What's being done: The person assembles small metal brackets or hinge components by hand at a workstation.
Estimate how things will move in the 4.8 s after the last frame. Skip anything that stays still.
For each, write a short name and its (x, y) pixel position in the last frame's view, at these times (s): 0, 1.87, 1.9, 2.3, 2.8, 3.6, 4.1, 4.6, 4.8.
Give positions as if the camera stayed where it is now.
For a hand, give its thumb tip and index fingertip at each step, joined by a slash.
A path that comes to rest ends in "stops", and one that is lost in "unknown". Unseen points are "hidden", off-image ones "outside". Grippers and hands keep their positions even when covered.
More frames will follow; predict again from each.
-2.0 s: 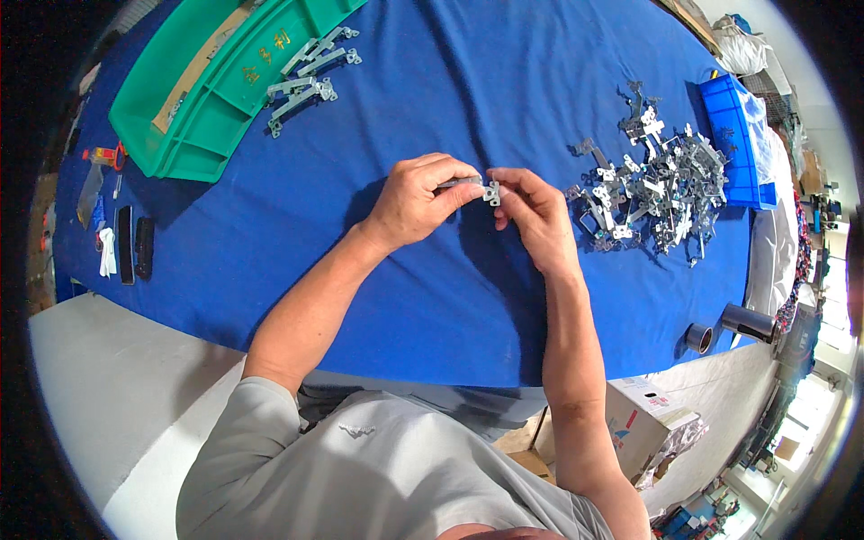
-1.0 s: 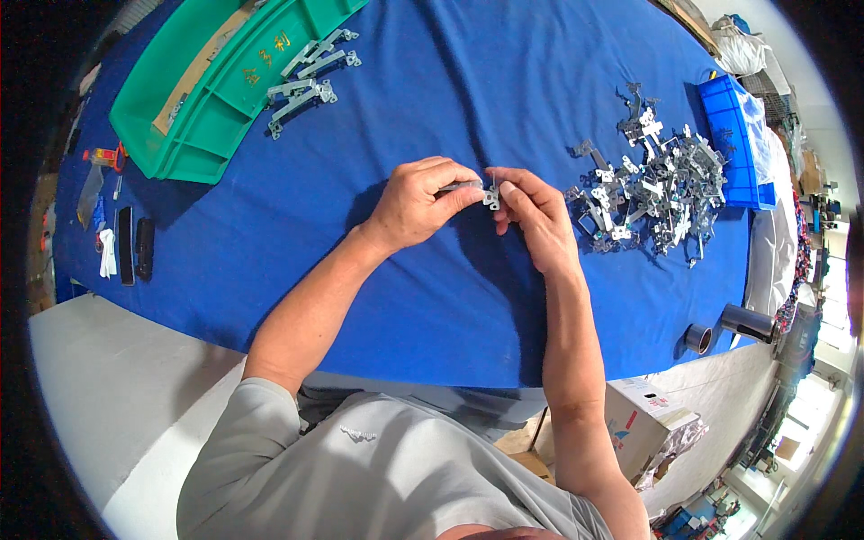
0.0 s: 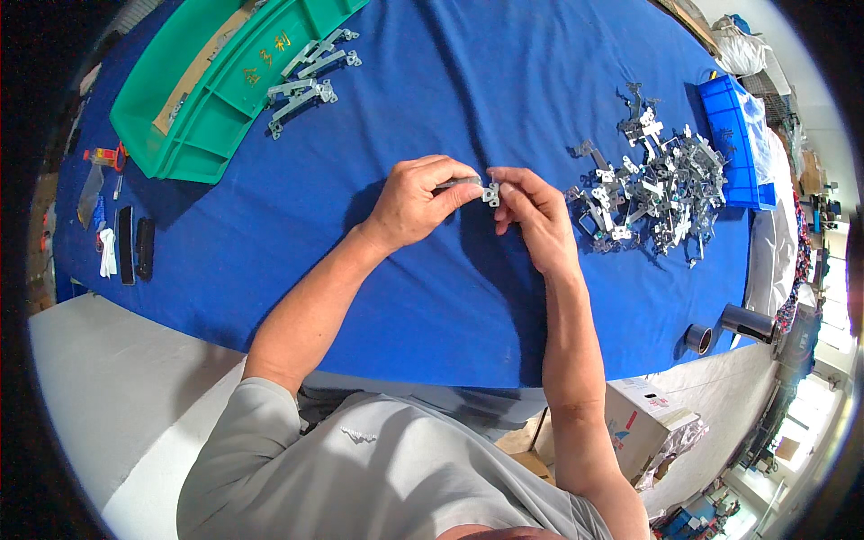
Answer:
silver metal hinge bracket: (481, 188) (479, 183) (480, 183) (484, 194) (473, 169) (479, 177) (474, 167) (472, 163) (475, 170)
left hand: (477, 190)/(473, 180) (471, 181)/(468, 173) (472, 182)/(469, 174) (479, 194)/(477, 185) (464, 168)/(461, 161) (473, 178)/(471, 174) (466, 170)/(465, 162) stops

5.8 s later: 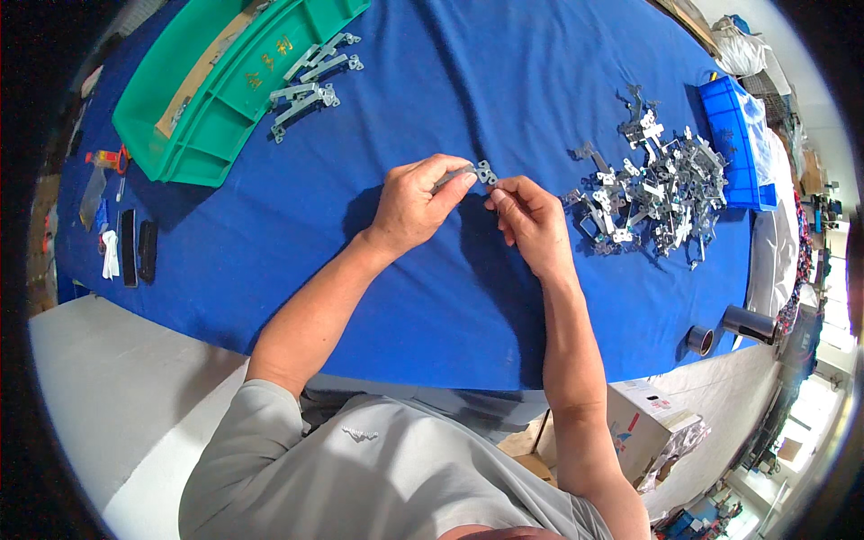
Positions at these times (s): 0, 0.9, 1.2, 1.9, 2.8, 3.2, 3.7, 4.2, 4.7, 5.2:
right hand: (494, 192)/(489, 192) (494, 191)/(495, 183) (513, 181)/(505, 183) (495, 188)/(494, 186) (497, 188)/(495, 184) (503, 186)/(496, 187) (496, 191)/(492, 189) (521, 176)/(514, 174) (494, 193)/(490, 190) (511, 182)/(508, 180)

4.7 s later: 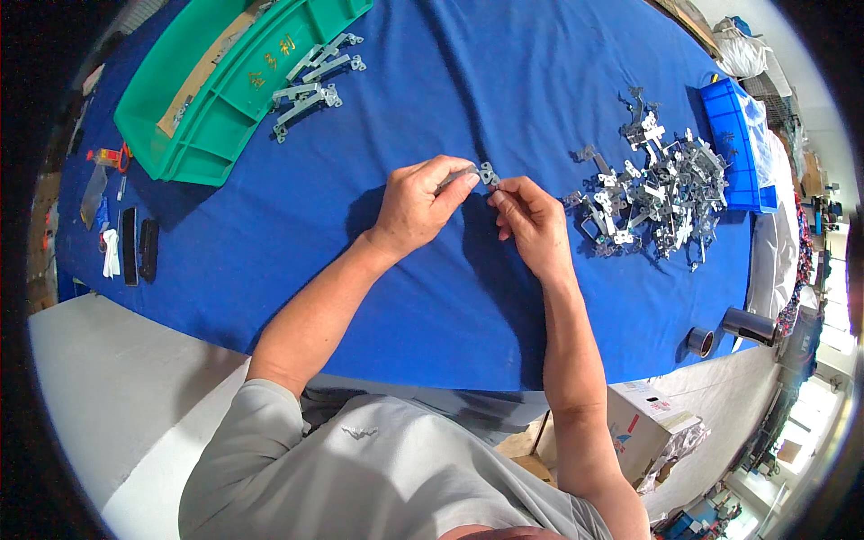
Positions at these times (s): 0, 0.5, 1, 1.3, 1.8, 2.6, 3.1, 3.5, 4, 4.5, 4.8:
right hand: (495, 194)/(491, 191) (512, 183)/(509, 181) (497, 193)/(491, 191) (496, 194)/(491, 192) (506, 186)/(506, 176) (494, 191)/(495, 185) (497, 193)/(490, 190) (496, 191)/(495, 186) (510, 184)/(508, 179) (496, 191)/(491, 192) (495, 189)/(494, 183)

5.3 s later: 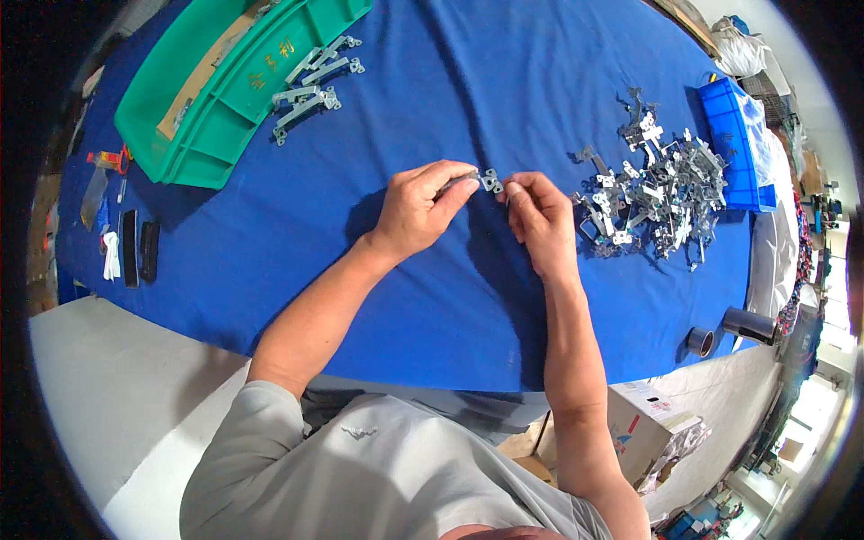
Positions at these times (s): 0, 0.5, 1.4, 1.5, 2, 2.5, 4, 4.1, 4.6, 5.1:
silver metal hinge bracket: (482, 178) (485, 183) (492, 200) (493, 201) (488, 190) (496, 204) (480, 176) (481, 177) (483, 193) (479, 189)
left hand: (474, 183)/(473, 171) (475, 183)/(474, 174) (485, 202)/(486, 190) (485, 202)/(487, 189) (479, 188)/(479, 177) (481, 198)/(488, 182) (469, 177)/(476, 162) (472, 179)/(479, 161) (480, 200)/(481, 177) (475, 190)/(473, 173)
right hand: (517, 183)/(506, 186) (501, 192)/(493, 190) (505, 187)/(496, 185) (516, 182)/(508, 181) (501, 194)/(492, 193) (524, 180)/(512, 181) (495, 195)/(491, 190) (495, 195)/(492, 191) (503, 190)/(490, 184) (498, 195)/(489, 197)

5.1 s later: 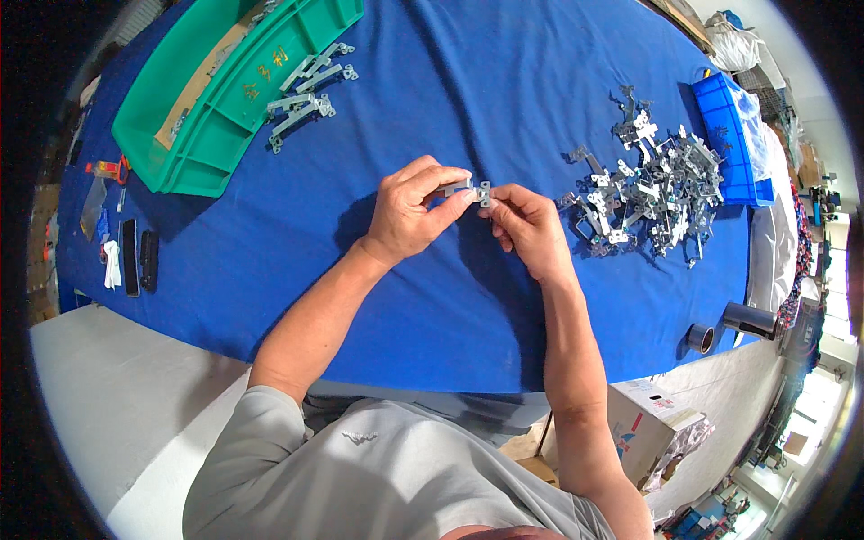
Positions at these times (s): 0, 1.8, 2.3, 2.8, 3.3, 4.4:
right hand: (493, 197)/(484, 200) (514, 183)/(501, 176) (493, 195)/(480, 187) (492, 199)/(481, 199) (495, 194)/(481, 186) (490, 200)/(483, 200)

